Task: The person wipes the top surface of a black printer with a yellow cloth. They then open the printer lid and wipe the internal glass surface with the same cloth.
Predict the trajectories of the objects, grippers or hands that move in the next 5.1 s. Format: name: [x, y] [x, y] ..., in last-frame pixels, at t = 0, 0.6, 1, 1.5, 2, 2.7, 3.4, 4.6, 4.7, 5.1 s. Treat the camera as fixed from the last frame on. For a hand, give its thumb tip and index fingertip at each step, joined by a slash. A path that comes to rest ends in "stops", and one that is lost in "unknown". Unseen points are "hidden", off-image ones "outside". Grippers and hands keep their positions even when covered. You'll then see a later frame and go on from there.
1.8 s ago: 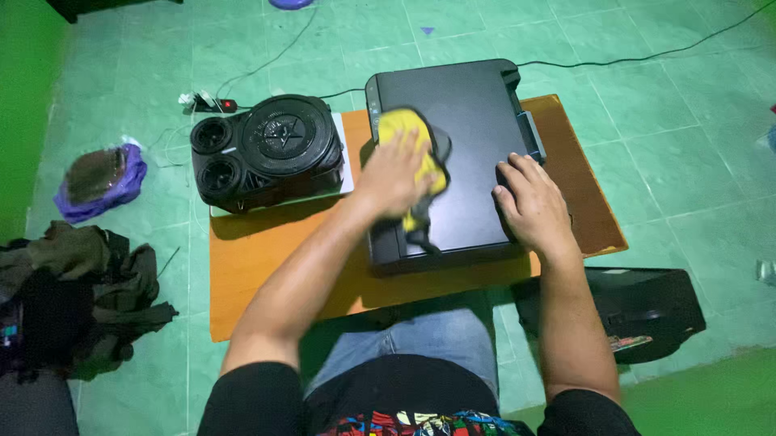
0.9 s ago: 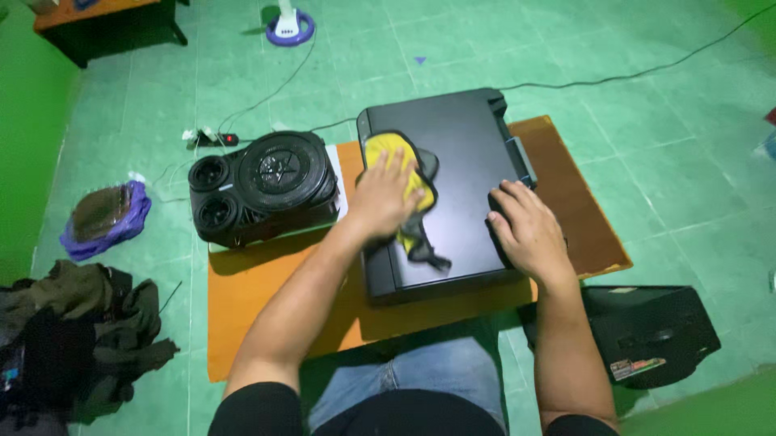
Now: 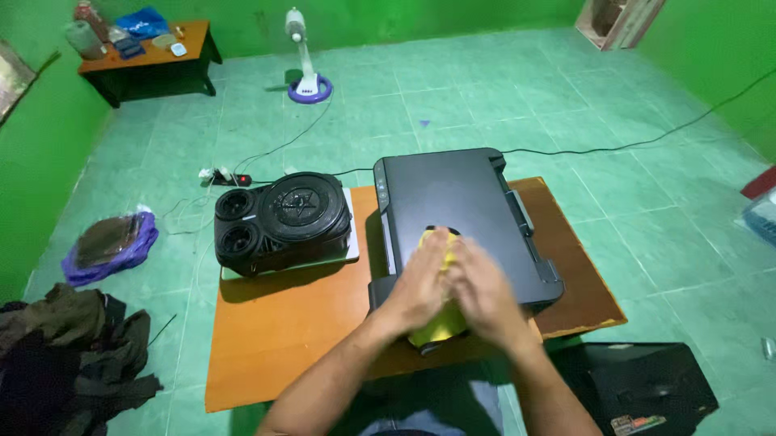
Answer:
yellow and grey cloth: [441, 288] [454, 266] [503, 247] [507, 236] [510, 234] [480, 261] [486, 263] [510, 237] [482, 249] [514, 230]
left hand: [455, 269]/[443, 227] [443, 286]/[434, 243] [443, 285]/[424, 245] [443, 286]/[429, 244] stops
right hand: [455, 277]/[456, 245] [445, 287]/[450, 244] [488, 250]/[508, 217] [491, 237]/[506, 207] [490, 237]/[506, 206] [465, 280]/[472, 241] [472, 276]/[478, 239] [489, 250]/[499, 213] [466, 268]/[471, 229] [505, 237]/[512, 203]

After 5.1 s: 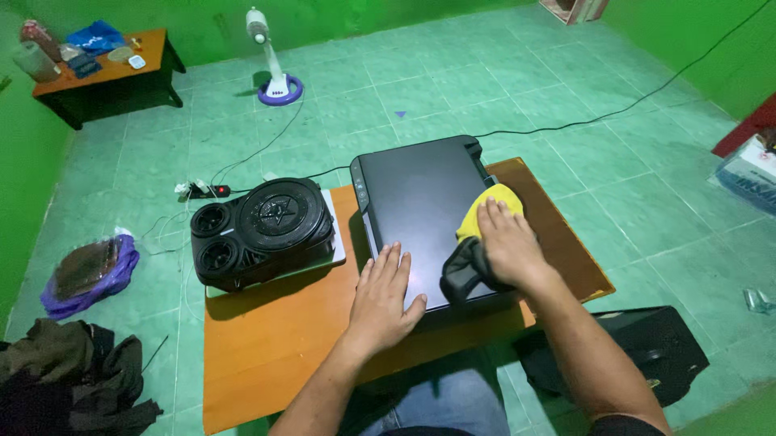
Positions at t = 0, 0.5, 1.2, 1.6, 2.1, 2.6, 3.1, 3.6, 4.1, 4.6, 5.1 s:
yellow and grey cloth: [486, 233] [480, 228] [462, 194] [453, 191] [413, 198] [466, 254] [447, 286] [460, 281] [511, 273] [495, 274] [469, 288]
right hand: [478, 241]/[481, 206] [465, 235]/[475, 200] [452, 198]/[458, 169] [445, 197]/[449, 169] [412, 205]/[400, 181] [482, 275]/[454, 238] [437, 310]/[427, 274] [442, 326]/[437, 273] [500, 306]/[486, 259] [495, 306]/[477, 262] [454, 321]/[455, 278]

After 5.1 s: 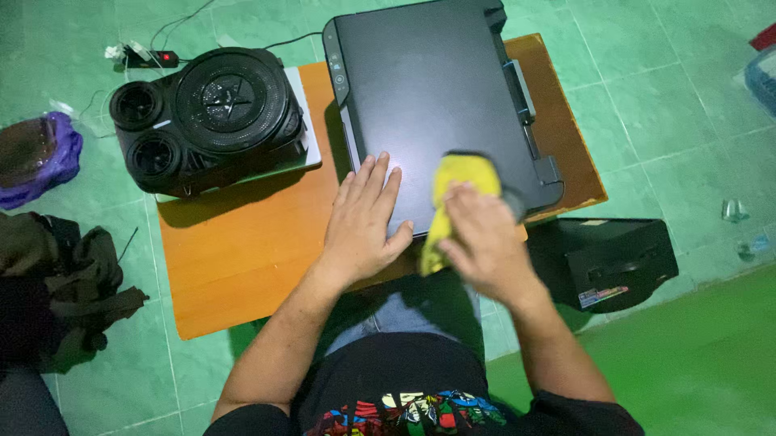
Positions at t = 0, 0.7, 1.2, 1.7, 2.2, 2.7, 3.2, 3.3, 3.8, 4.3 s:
yellow and grey cloth: [464, 206] [540, 191] [488, 194] [459, 185] [431, 185] [414, 183] [434, 175] [439, 166] [414, 138] [408, 105]
right hand: [443, 242]/[450, 194] [521, 202]/[539, 169] [468, 212]/[475, 175] [443, 199]/[445, 155] [414, 202]/[413, 157] [394, 211]/[388, 165] [415, 186]/[416, 138] [423, 180]/[424, 133] [397, 150]/[395, 104] [390, 115]/[389, 72]

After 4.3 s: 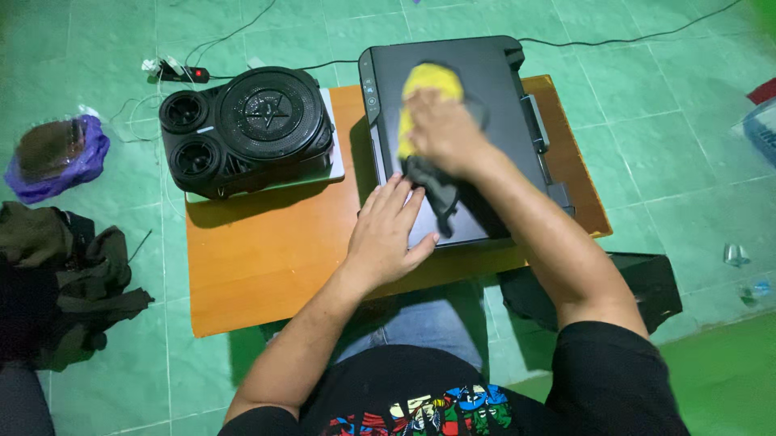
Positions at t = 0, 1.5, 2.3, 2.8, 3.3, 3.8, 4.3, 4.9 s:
yellow and grey cloth: [432, 131] [473, 79] [492, 220] [541, 220] [537, 257] [525, 265] [504, 254] [531, 209]
black printer: [457, 143] [457, 143] [457, 143] [458, 150] [476, 159] [471, 161] [467, 170] [467, 170]
left hand: [433, 237]/[419, 191] [433, 236]/[419, 189] [438, 239]/[425, 190] [422, 238]/[400, 198] [399, 212]/[392, 178] [430, 235]/[430, 210] [455, 248]/[458, 209] [456, 250]/[458, 210]
right hand: [414, 138]/[416, 101] [449, 65]/[470, 34] [463, 233]/[477, 199] [562, 208]/[573, 182] [556, 248]/[564, 223] [561, 246]/[559, 232] [476, 275]/[499, 222] [509, 211]/[535, 175]

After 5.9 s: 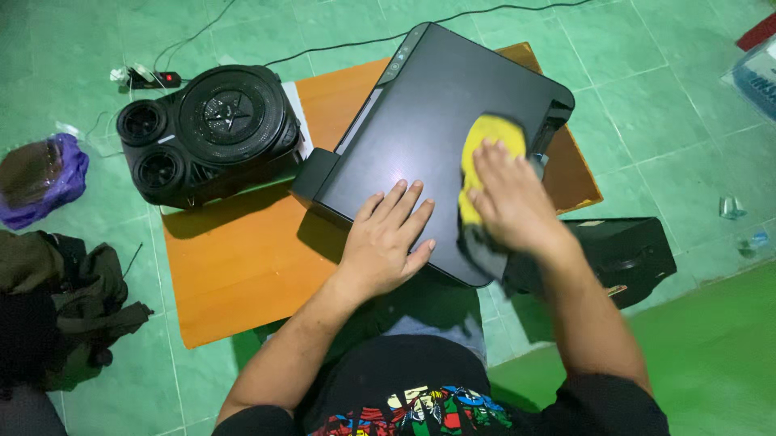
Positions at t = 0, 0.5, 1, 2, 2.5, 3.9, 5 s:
yellow and grey cloth: [492, 188] [467, 214] [504, 155] [480, 171] [459, 214] [459, 214] [459, 160]
left hand: [431, 243]/[429, 201] [431, 244]/[428, 201] [432, 242]/[428, 201] [431, 243]/[427, 202] [429, 245]/[426, 203] [426, 239]/[421, 199] [393, 214]/[379, 170]
right hand: [473, 192]/[480, 151] [444, 236]/[451, 186] [473, 157]/[497, 113] [459, 184]/[471, 132] [440, 227]/[445, 176] [439, 234]/[446, 179] [439, 187]/[453, 128]

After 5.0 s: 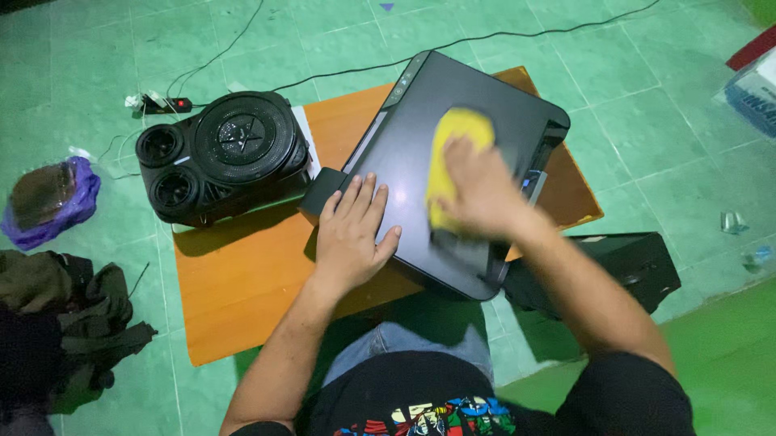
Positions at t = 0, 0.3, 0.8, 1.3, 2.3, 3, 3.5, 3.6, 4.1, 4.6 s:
yellow and grey cloth: [460, 177] [459, 193] [445, 237] [475, 170] [432, 217] [424, 165] [379, 180] [379, 182] [383, 166] [469, 119]
right hand: [440, 203]/[453, 147] [440, 217]/[449, 164] [426, 253]/[427, 193] [453, 186]/[471, 138] [412, 242]/[410, 179] [405, 182]/[409, 129] [375, 205]/[359, 158] [372, 210]/[352, 163] [374, 195]/[360, 152] [443, 128]/[462, 83]

